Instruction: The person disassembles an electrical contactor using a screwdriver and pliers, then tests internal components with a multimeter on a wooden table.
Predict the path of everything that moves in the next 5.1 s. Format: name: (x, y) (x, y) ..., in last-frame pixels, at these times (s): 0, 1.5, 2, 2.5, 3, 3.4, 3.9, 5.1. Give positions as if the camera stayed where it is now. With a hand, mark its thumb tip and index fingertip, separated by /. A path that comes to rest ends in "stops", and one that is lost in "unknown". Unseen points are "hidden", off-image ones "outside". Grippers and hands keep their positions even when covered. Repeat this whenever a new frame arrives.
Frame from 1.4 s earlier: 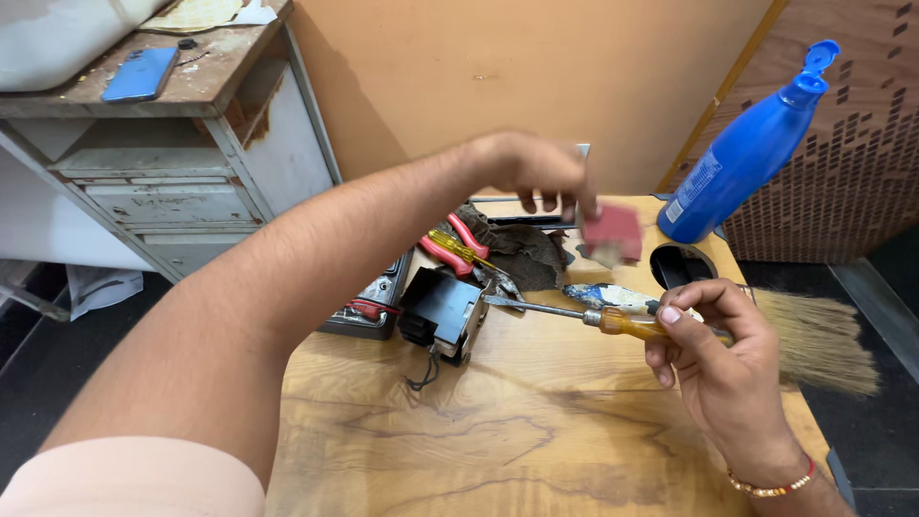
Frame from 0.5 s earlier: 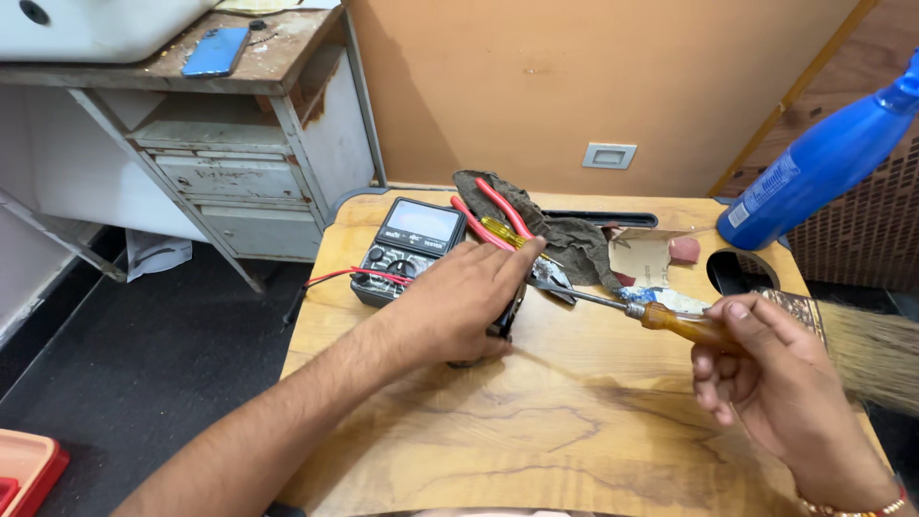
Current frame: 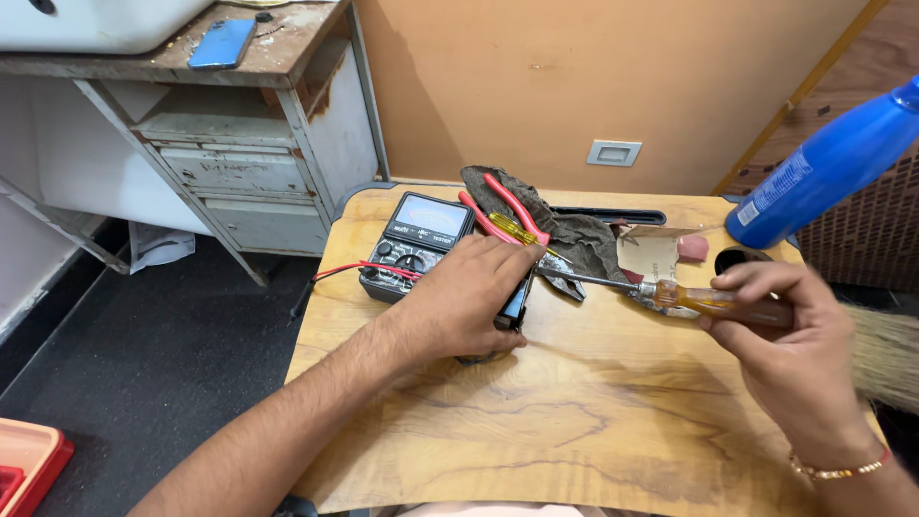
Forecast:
amber-handled screwdriver: (666, 293) (710, 293) (678, 297) (676, 296) (676, 297) (675, 288) (677, 300) (668, 301)
left hand: (518, 346)/(538, 244) (549, 345)/(537, 257) (539, 320)/(540, 257) (539, 319)/(540, 262) (536, 319)/(539, 261) (538, 318)/(538, 261) (537, 318)/(537, 261) (534, 323)/(513, 261)
right hand: (712, 317)/(744, 292) (818, 267)/(782, 293) (779, 270)/(748, 290) (779, 269)/(750, 287) (784, 278)/(760, 296) (796, 281)/(743, 286) (779, 296)/(766, 264) (773, 297)/(753, 280)

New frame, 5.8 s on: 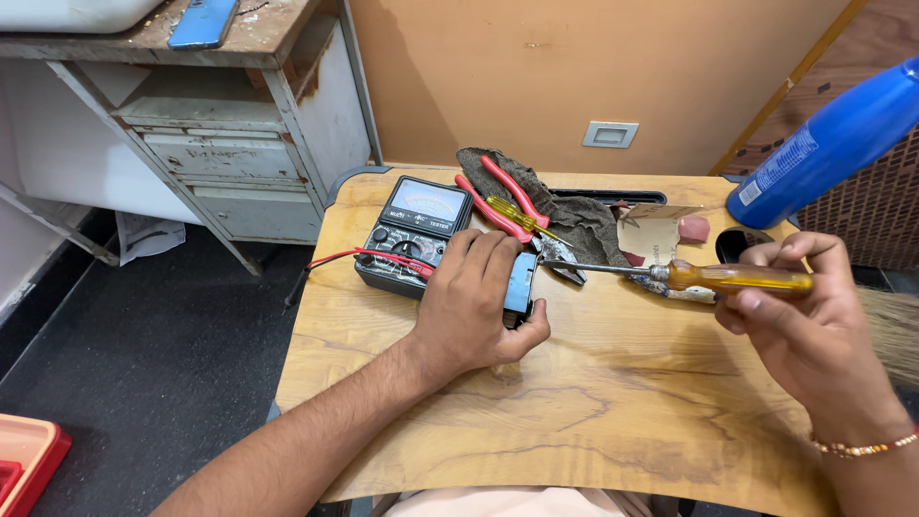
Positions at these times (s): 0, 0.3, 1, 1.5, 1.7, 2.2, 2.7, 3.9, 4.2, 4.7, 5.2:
amber-handled screwdriver: (679, 274) (679, 280) (671, 271) (646, 286) (630, 296) (640, 329) (577, 319) stops
left hand: (537, 305)/(514, 240) (538, 307)/(516, 242) (533, 300)/(515, 240) (532, 301)/(512, 240) (531, 301)/(514, 242) (536, 306)/(518, 239) (547, 319)/(523, 240) (544, 327)/(537, 238) (539, 329)/(547, 245) stops
right hand: (753, 296)/(792, 262) (762, 282)/(776, 274) (781, 271)/(746, 273) (719, 288)/(738, 259) (706, 297)/(721, 267) (667, 357)/(680, 331) (562, 259)/(554, 283) (557, 275)/(565, 266) (551, 268)/(548, 281) (568, 260)/(572, 255) (551, 268)/(546, 276)

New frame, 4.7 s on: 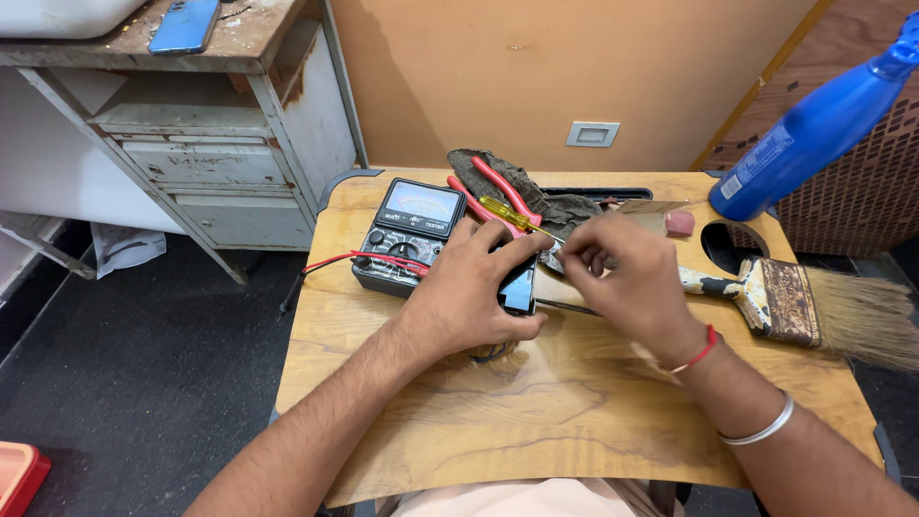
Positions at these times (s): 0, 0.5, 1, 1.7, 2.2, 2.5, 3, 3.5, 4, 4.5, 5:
black contactor with metal base: (515, 287) (516, 287) (515, 289) (516, 290) (514, 289) (512, 292) (514, 292) (486, 280) stops
small dark screw: hidden hidden hidden hidden hidden hidden hidden (505, 386) (518, 375) (533, 364) (543, 356)
left hand: (538, 322)/(545, 239) (535, 318)/(542, 240) (536, 320)/(543, 241) (537, 321)/(543, 242) (537, 325)/(546, 243) (515, 337)/(547, 237) (516, 332)/(553, 236) (487, 352)/(498, 309) (506, 399)/(501, 389) (528, 378)/(512, 368) (540, 370)/(526, 357)
right hand: (565, 255)/(569, 250) (548, 263)/(542, 271) (556, 267)/(548, 268) (561, 271)/(565, 259) (561, 306)/(557, 291) (545, 340)/(545, 318) (500, 388)/(501, 365) (534, 368)/(524, 354) (527, 373)/(525, 355) (547, 353)/(541, 358) (563, 360)/(552, 352)

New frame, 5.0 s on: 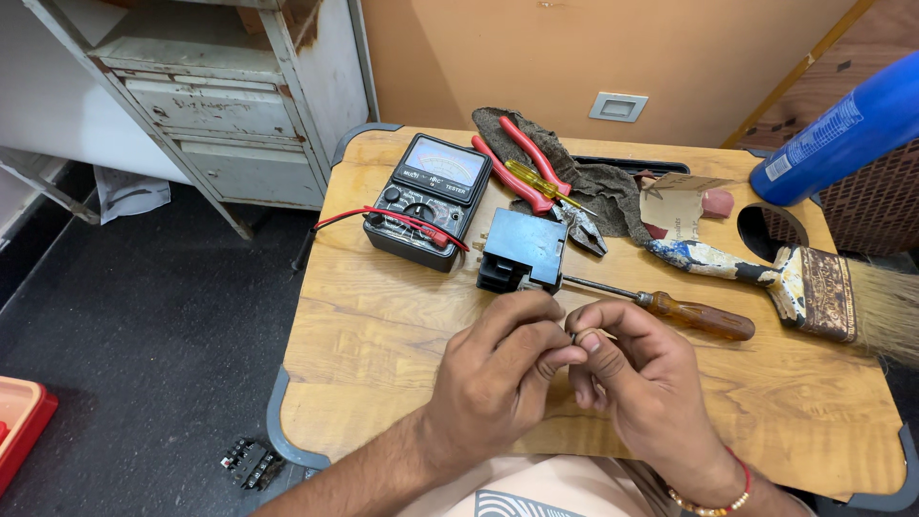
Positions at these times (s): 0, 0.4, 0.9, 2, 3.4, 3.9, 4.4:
amber-handled screwdriver: (661, 303) (661, 303) (661, 303) (661, 303) (704, 317) (709, 337) (711, 324)
black contactor with metal base: (521, 253) (521, 253) (521, 253) (521, 253) (548, 282) (538, 284) (539, 279)
small dark screw: (573, 337) (584, 337) (597, 309) (624, 312) hidden (742, 307) (742, 307)
left hand: (575, 352)/(561, 337) (586, 348)/(570, 340) (613, 330)/(582, 316) (604, 325)/(603, 297) (564, 337)/(539, 220) (562, 333)/(514, 236) (562, 319)/(517, 235)
right hand: (591, 343)/(578, 334) (605, 349)/(592, 330) (620, 331)/(612, 312) (630, 319)/(646, 307) (723, 344)/(739, 320) (732, 367)/(741, 331) (732, 352)/(743, 316)

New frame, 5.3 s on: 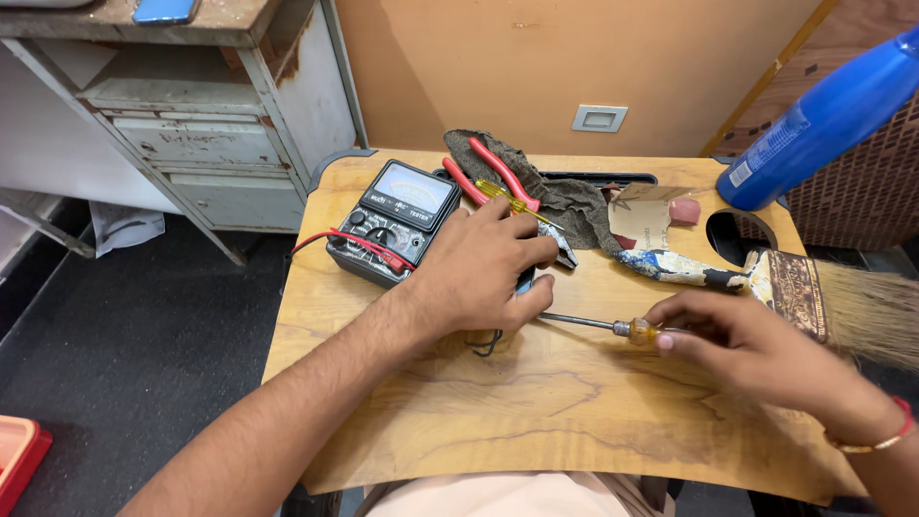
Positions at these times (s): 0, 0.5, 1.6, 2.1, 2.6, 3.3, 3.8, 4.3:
amber-handled screwdriver: (640, 332) (640, 332) (646, 311) (649, 301) (651, 312) stops
black contactor with metal base: (517, 287) (521, 281) (523, 287) (486, 293) stops
left hand: (547, 286)/(543, 261) (545, 280)/(544, 254) (545, 297)/(512, 258) (495, 309)/(462, 260) stops
right hand: (654, 342)/(645, 326) (640, 355)/(649, 336) (744, 277)/(725, 299) (729, 303)/(723, 279) (729, 337)/(729, 297) (724, 331)/(728, 294) (725, 324)/(754, 290) (717, 335)/(736, 289)

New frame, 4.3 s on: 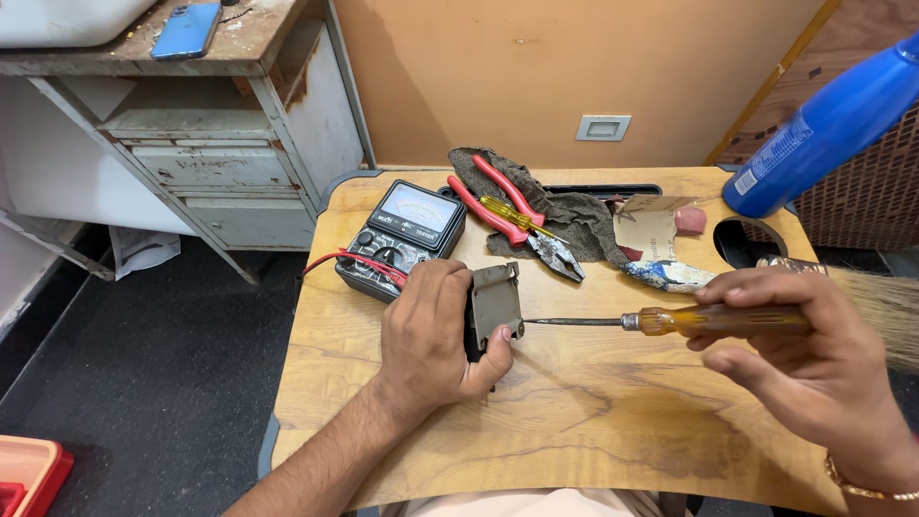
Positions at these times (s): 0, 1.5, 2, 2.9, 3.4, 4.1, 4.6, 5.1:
amber-handled screwdriver: (649, 322) (649, 312) (651, 310) (573, 327) (663, 315) (661, 317) (659, 319) (655, 322)
right hand: (721, 342)/(737, 296) (738, 311)/(791, 273) (736, 327)/(781, 291) (591, 382)/(597, 339) (724, 325)/(723, 290) (720, 327)/(720, 294) (732, 316)/(728, 289) (725, 347)/(779, 317)

